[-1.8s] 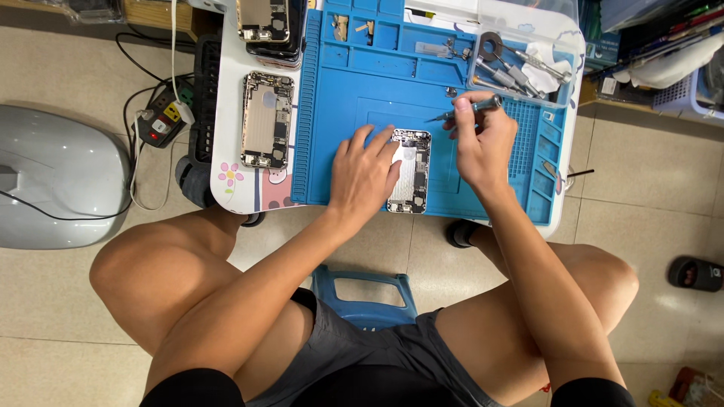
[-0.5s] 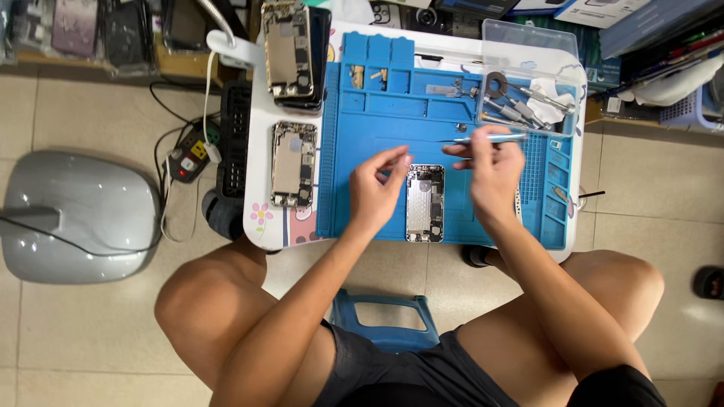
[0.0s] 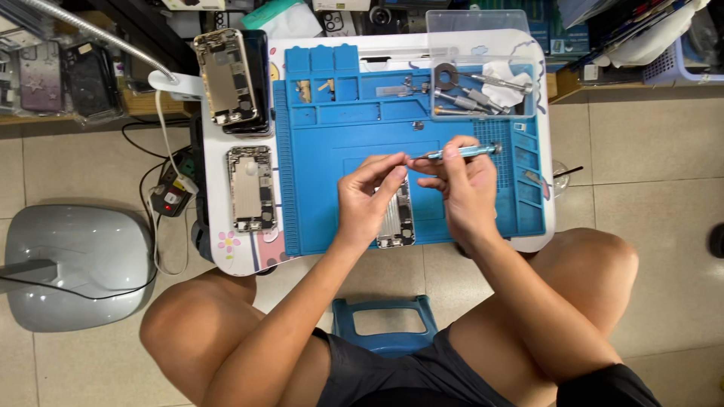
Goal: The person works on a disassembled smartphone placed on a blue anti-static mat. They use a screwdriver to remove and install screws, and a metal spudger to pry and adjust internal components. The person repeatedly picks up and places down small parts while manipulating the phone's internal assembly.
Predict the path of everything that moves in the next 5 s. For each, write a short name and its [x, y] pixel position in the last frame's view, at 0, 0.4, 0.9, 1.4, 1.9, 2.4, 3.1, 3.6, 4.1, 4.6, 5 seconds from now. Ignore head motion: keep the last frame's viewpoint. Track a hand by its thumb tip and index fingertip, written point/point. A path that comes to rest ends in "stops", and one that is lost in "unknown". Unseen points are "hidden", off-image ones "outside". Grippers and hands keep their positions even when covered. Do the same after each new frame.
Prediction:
opened silver smartphone chassis: [395, 211] [395, 211] [395, 211] [395, 211] [395, 211] [395, 211] [395, 211] [395, 211] [395, 211] [390, 207] [385, 199]
blue precision screwdriver: [457, 153] [449, 156] [471, 146] [480, 168] [455, 173] [448, 173] [461, 173] [464, 176] [467, 177] [493, 163] [479, 159]
left hand: [405, 170]/[403, 153] [401, 167]/[401, 155] [412, 175]/[407, 168] [419, 185]/[424, 179] [401, 188]/[404, 183] [396, 189]/[401, 184] [409, 191]/[411, 183] [413, 191]/[417, 186] [420, 193]/[418, 182] [412, 221]/[384, 178] [386, 227]/[391, 213]
right hand: [448, 145]/[446, 149] [438, 150]/[437, 153] [465, 137]/[460, 142] [463, 162]/[464, 164] [434, 170]/[442, 172] [426, 170]/[435, 172] [445, 169]/[451, 170] [446, 171]/[452, 174] [447, 171]/[454, 175] [475, 154]/[476, 159] [463, 151]/[469, 156]

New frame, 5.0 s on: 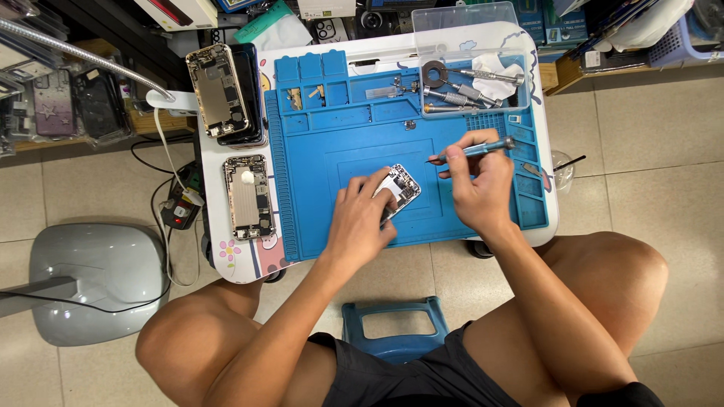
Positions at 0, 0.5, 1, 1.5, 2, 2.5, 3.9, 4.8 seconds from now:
blue precision screwdriver: [469, 151] [427, 161] [425, 160] [423, 166] [419, 167] [418, 168] [410, 165] [402, 161]
left hand: [384, 227]/[387, 212] [396, 217]/[398, 182] stops
right hand: [452, 145]/[459, 149] [411, 163]/[416, 164] [409, 164]/[412, 164] [408, 170]/[407, 167] [405, 171]/[406, 169] [405, 172]/[406, 169] [401, 170]/[404, 168] [399, 154]/[395, 149]

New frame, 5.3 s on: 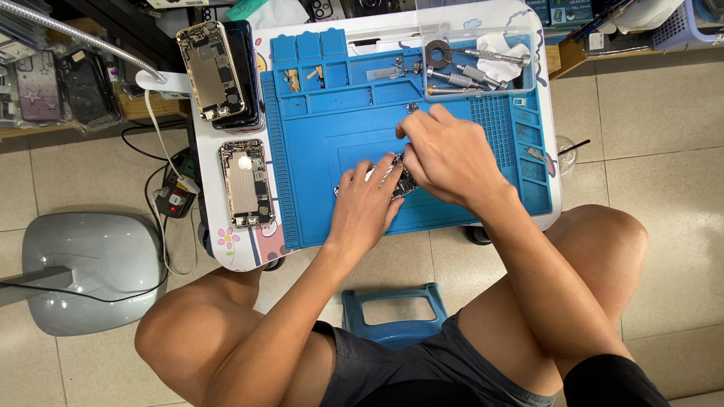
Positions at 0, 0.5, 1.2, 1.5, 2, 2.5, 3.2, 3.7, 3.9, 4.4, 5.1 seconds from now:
right hand: [406, 140]/[410, 140] [403, 142]/[410, 147] [401, 144]/[410, 148] [407, 146]/[409, 152] [414, 151]/[418, 155] [409, 149]/[413, 151] [401, 146]/[403, 149] [404, 148]/[405, 151] [401, 151]/[406, 150] [407, 149]/[407, 151] [409, 153]/[415, 150]

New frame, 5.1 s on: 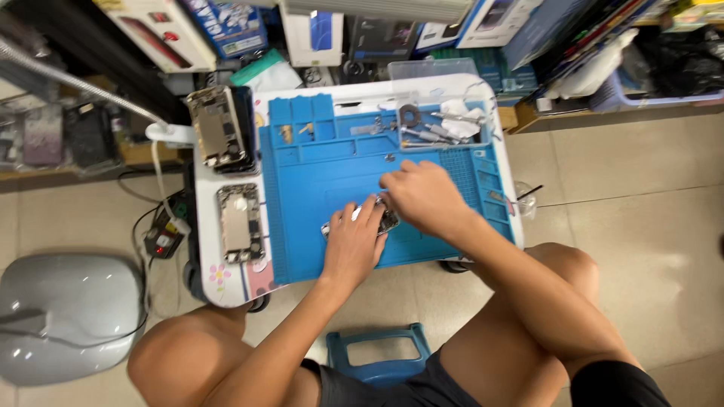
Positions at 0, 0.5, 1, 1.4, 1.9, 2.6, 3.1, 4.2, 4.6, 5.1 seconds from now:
opened silver smartphone chassis: [361, 220] [360, 219] [359, 222] [342, 212] stops
blue precision screwdriver: hidden [465, 152] [501, 164] [489, 163] [486, 164] [472, 173] stops
curved metal tweezers: [454, 197] [454, 197] [454, 197] [454, 197] [454, 197] [412, 196] hidden hidden hidden hidden
small phone camera module: [390, 157] [390, 157] [390, 157] [390, 157] [390, 157] [390, 157] hidden [390, 161] [394, 182] [389, 204]
left hand: [384, 233]/[381, 207] [383, 232]/[382, 205] [381, 233]/[379, 207] [363, 220]/[359, 196] [366, 221]/[353, 196] [365, 222]/[351, 195] [364, 222]/[352, 197] [362, 224]/[354, 200] [365, 228]/[364, 206] [364, 227]/[368, 214]
right hand: [387, 194]/[392, 191] [471, 160]/[469, 147] [495, 165]/[501, 162] [484, 168]/[496, 169] [484, 164]/[496, 161] [442, 195]/[449, 193] [389, 159]/[384, 154] [394, 167]/[389, 159] [400, 180]/[393, 178] [395, 206]/[386, 198]

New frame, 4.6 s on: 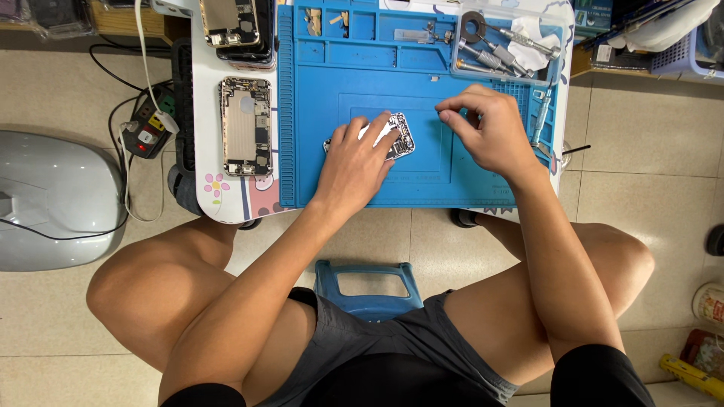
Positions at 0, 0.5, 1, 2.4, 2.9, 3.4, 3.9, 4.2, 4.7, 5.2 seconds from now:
small phone camera module: [438, 111] [424, 137] [413, 141] [405, 143] [405, 141] [412, 143] stops
left hand: [389, 161]/[395, 135] [390, 159]/[397, 145] [390, 160]/[395, 151] [389, 161]/[396, 148] [388, 163]/[399, 152] [384, 167]/[400, 151] [385, 168]/[401, 150] [385, 170]/[402, 150] [383, 165]/[400, 148] [389, 163]/[398, 145]
right hand: [446, 109]/[438, 106] [432, 141]/[424, 129] [424, 143]/[418, 136] [414, 140]/[413, 142] [413, 141]/[412, 142] [422, 140]/[419, 144] [418, 143]/[418, 144] [419, 142]/[418, 144] [420, 137]/[418, 144] [414, 141]/[413, 144]

